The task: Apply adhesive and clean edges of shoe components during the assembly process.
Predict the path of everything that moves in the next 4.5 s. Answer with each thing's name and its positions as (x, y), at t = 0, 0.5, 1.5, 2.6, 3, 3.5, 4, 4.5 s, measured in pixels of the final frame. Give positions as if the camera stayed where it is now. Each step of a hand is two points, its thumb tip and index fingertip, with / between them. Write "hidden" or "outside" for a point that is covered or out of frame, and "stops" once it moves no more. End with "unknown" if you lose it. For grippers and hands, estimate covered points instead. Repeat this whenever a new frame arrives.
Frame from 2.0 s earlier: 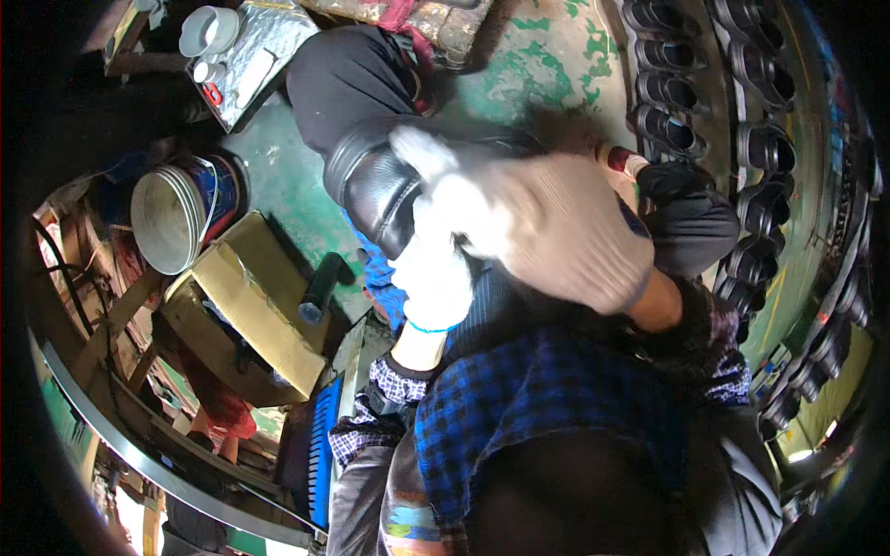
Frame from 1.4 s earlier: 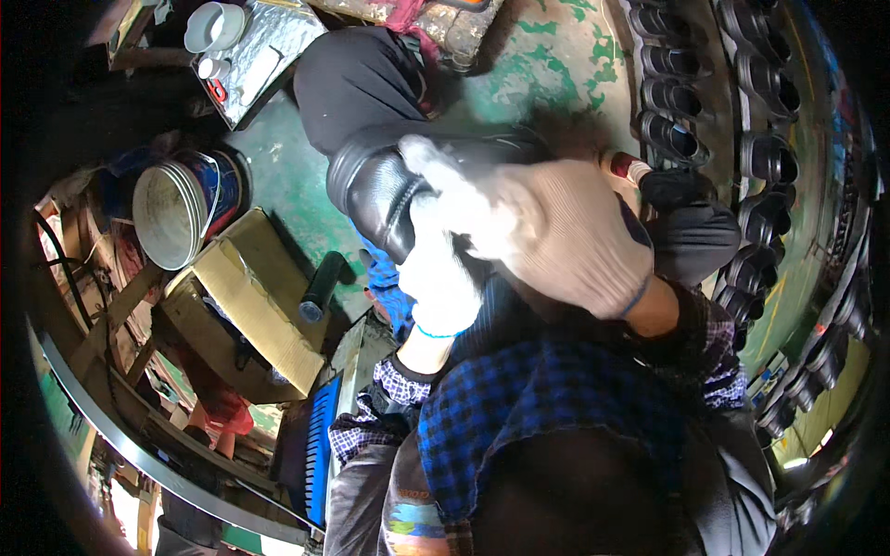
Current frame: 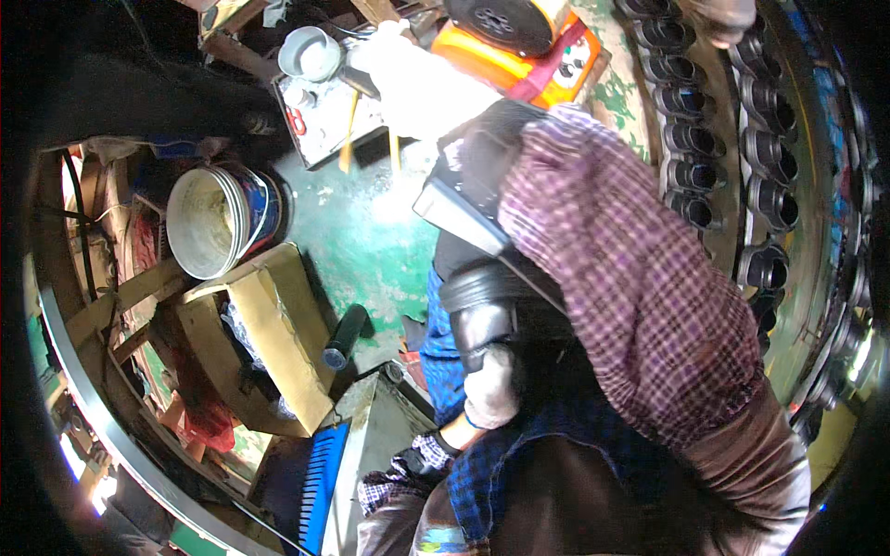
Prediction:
black leather shoe: (512, 303) (516, 298) (475, 269) (467, 263) (499, 273) (442, 284) (459, 268) (463, 265)
square gray-brown rubbing pad: (521, 230) (480, 168) hidden hidden (551, 231) hidden hidden hidden
orange wooden-handled tool: (395, 153) (565, 216) hidden hidden hidden hidden hidden hidden
left hand: (507, 351)/(495, 336) (500, 343)/(484, 317) (519, 315)/(503, 280) (514, 311)/(493, 275) (504, 313)/(500, 278) (501, 308)/(489, 272) (504, 313)/(486, 275) (487, 321)/(477, 288)
right hand: (384, 92)/(362, 60) (450, 144)/(430, 114) (540, 297)/(550, 273) (530, 280)/(529, 259) (555, 237)/(557, 220) (492, 247)/(493, 223) (538, 298)/(539, 272) (550, 294)/(547, 272)

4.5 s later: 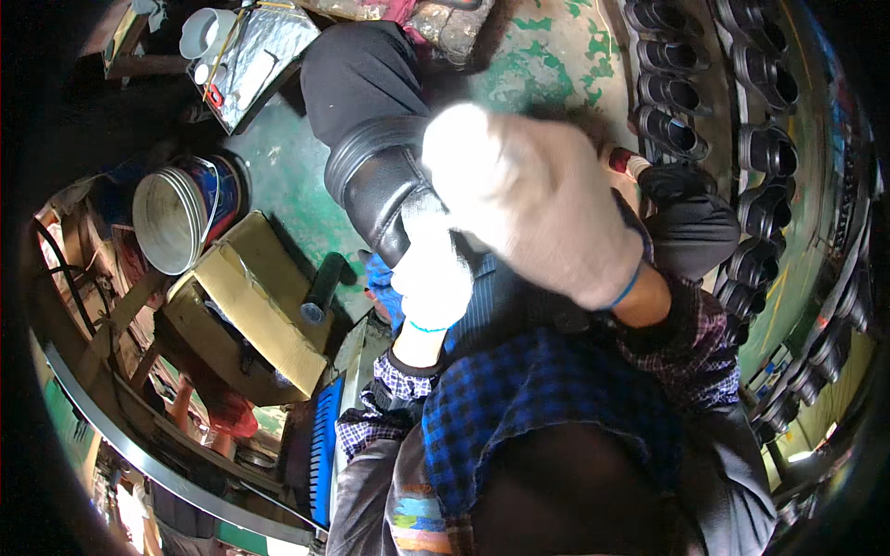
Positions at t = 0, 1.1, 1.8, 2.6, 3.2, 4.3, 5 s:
black leather shoe: (387, 178) (366, 201) (404, 185) (422, 169) (425, 175) (390, 167) (378, 174)
square gray-brown rubbing pad: hidden hidden (417, 135) (444, 173) (465, 203) hidden hidden
left hand: (430, 235)/(405, 199) (445, 256)/(435, 214) (433, 239)/(407, 195) (439, 237)/(425, 206) (447, 248)/(434, 213) (417, 231)/(376, 203) (422, 237)/(367, 218)
right hand: (447, 176)/(432, 148) (401, 151)/(395, 127) (404, 119)/(406, 92) (442, 231)/(442, 203) (473, 219)/(474, 199) (464, 237)/(445, 206) (468, 226)/(458, 208)

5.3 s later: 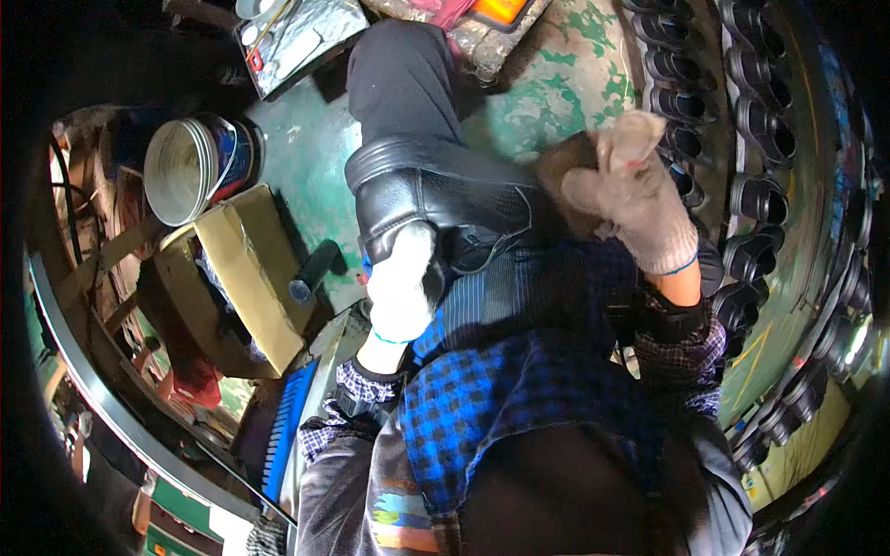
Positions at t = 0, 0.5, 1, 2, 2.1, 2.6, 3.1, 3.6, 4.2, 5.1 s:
black leather shoe: (445, 202) (420, 222) (429, 220) (403, 163) (392, 160) (414, 163) (427, 168) (416, 165) (437, 160) (438, 191)
square gray-brown rubbing pad: (567, 181) (462, 223) (486, 226) hidden hidden hidden (475, 163) (446, 152) (547, 152) (563, 191)
left hand: (424, 260)/(420, 221) (445, 291)/(460, 272) (436, 285)/(453, 273) (412, 212)/(392, 180) (417, 211)/(396, 177) (424, 215)/(414, 183) (424, 218)/(392, 190) (423, 215)/(390, 185) (388, 187)/(402, 168) (352, 222)/(374, 209)
right hand: (570, 184)/(581, 194) (470, 235)/(475, 207) (489, 247)/(498, 222) (436, 187)/(427, 162) (434, 182)/(434, 154) (453, 193)/(456, 160) (465, 167)/(477, 157) (443, 180)/(445, 152) (541, 146)/(560, 154) (570, 163)/(555, 160)

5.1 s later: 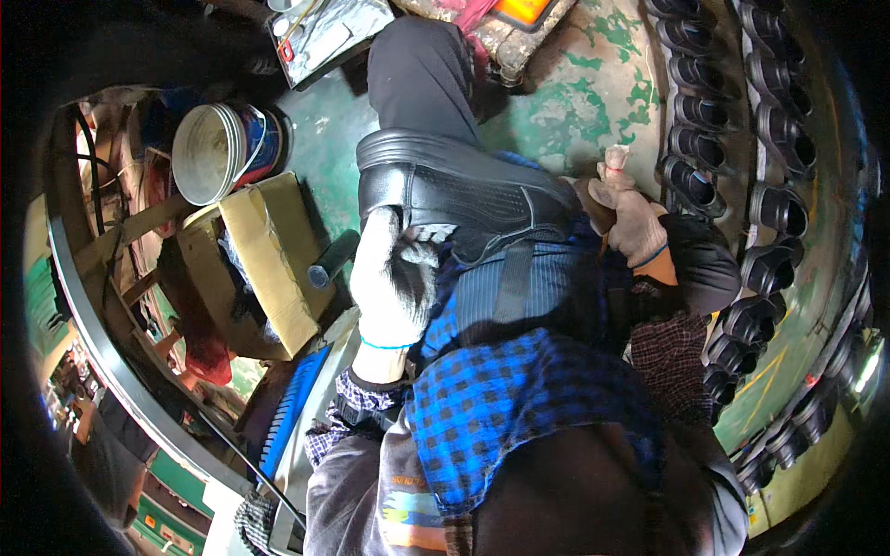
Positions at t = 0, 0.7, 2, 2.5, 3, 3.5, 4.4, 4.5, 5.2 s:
black leather shoe: (466, 192) (469, 193) (448, 247) (427, 235) stops
square gray-brown rubbing pad: (595, 202) (595, 204) (465, 81) (349, 21) (304, 9) (263, 14) stops
small white bottle: (282, 28) (282, 28) (282, 28) (282, 28) (282, 28) (260, 69) (287, 76) (286, 78) (297, 62)
white bottle cap: (280, 25) (280, 25) (280, 25) (280, 25) (280, 25) (260, 65) hidden hidden (350, 41)
orange wooden-handled tool: (604, 245) hidden hidden hidden hidden hidden outside outside hidden
left hand: (375, 217)/(399, 205) (397, 280)/(387, 264) (401, 307)/(348, 254) (298, 168)/(288, 153) (309, 35)/(287, 29) (283, 62)/(272, 61) (326, 85)/(307, 73) (326, 84)/(308, 72) (321, 61)/(300, 59)
right hand: (603, 173)/(589, 169) (598, 192)/(589, 173) (487, 82)/(476, 63) (352, 18)/(364, 16) (326, 2)/outside (276, 40)/(294, 37) (291, 56)/(291, 54) (296, 52)/(298, 50) (361, 5)/(366, 1)

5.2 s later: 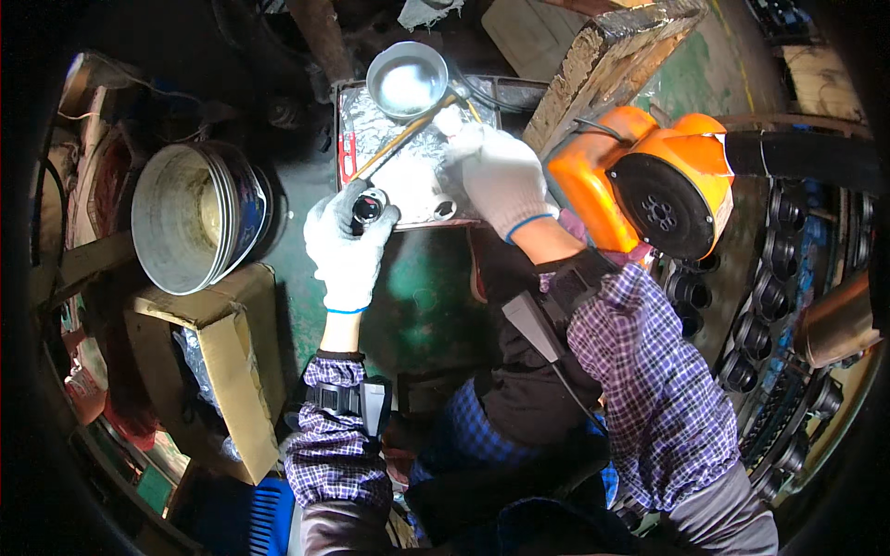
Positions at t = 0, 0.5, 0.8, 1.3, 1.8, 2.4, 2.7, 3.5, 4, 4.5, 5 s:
small white bottle: (367, 208) (364, 213) (362, 212) (356, 212) (353, 212) (378, 180) stops
thin bamboo applicator stick: hidden hidden hidden hidden hidden (475, 59) (443, 93) hidden hidden hidden (463, 76)
left hand: (392, 214)/(363, 189) (387, 220)/(359, 195) (388, 219)/(361, 194) (385, 218)/(354, 193) (384, 217)/(348, 191) (393, 188)/(370, 160) (395, 186)/(370, 160) (390, 188)/(367, 155) (389, 187)/(367, 161) (388, 185)/(365, 160) (396, 188)/(363, 161)
right hand: (469, 156)/(475, 151) (465, 138)/(466, 133) (466, 131)/(467, 129) (460, 139)/(461, 138) (454, 146)/(454, 147) (451, 119)/(448, 106) (440, 138)/(435, 136) (400, 179)/(400, 153) (399, 180)/(404, 158) (407, 163)/(403, 151) (439, 111)/(445, 100)

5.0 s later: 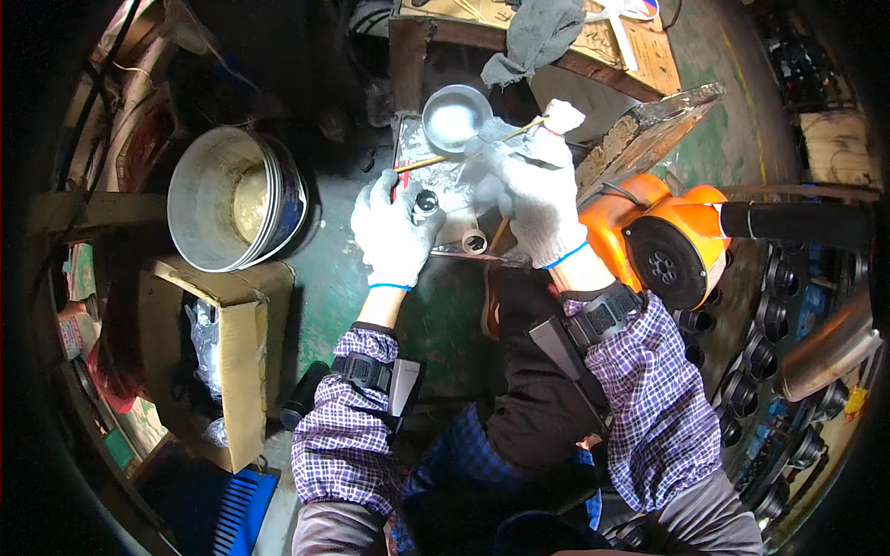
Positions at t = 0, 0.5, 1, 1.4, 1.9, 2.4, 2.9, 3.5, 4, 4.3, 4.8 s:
black leather shoe: (501, 500) (501, 500) (501, 500) (505, 499) (510, 478) (505, 481) (500, 487) (494, 487) stops
small white bottle: (426, 204) (452, 221) (452, 221) (452, 221) (452, 221) hidden hidden hidden hidden hidden hidden
orange wooden-handled tool: (498, 236) (586, 310) (636, 512) (586, 516) (587, 519) (578, 503) (564, 508) (557, 531) stops
thin bamboo applicator stick: (520, 131) (636, 286) (709, 460) (647, 463) (635, 468) (622, 456) (597, 458) (537, 499) (527, 507) stops
left hand: (436, 217)/(411, 186) (377, 382)/(359, 341) outside (476, 553)/(489, 528) (497, 487)/(513, 484) (531, 510)/(503, 521) (421, 523)/(468, 498) (477, 542)/(477, 506) (483, 538)/(469, 517) (480, 535)/(470, 522) (472, 534)/(472, 530)
right hand: (496, 157)/(502, 149) (695, 251)/(686, 251) (745, 449)/(748, 457) (671, 445)/(651, 455) (648, 456)/(632, 470) (637, 439)/(630, 442) (616, 439)/(607, 444) (593, 470)/(563, 487) (578, 483)/(553, 496) (579, 482)/(552, 497) (572, 491)/(552, 501)

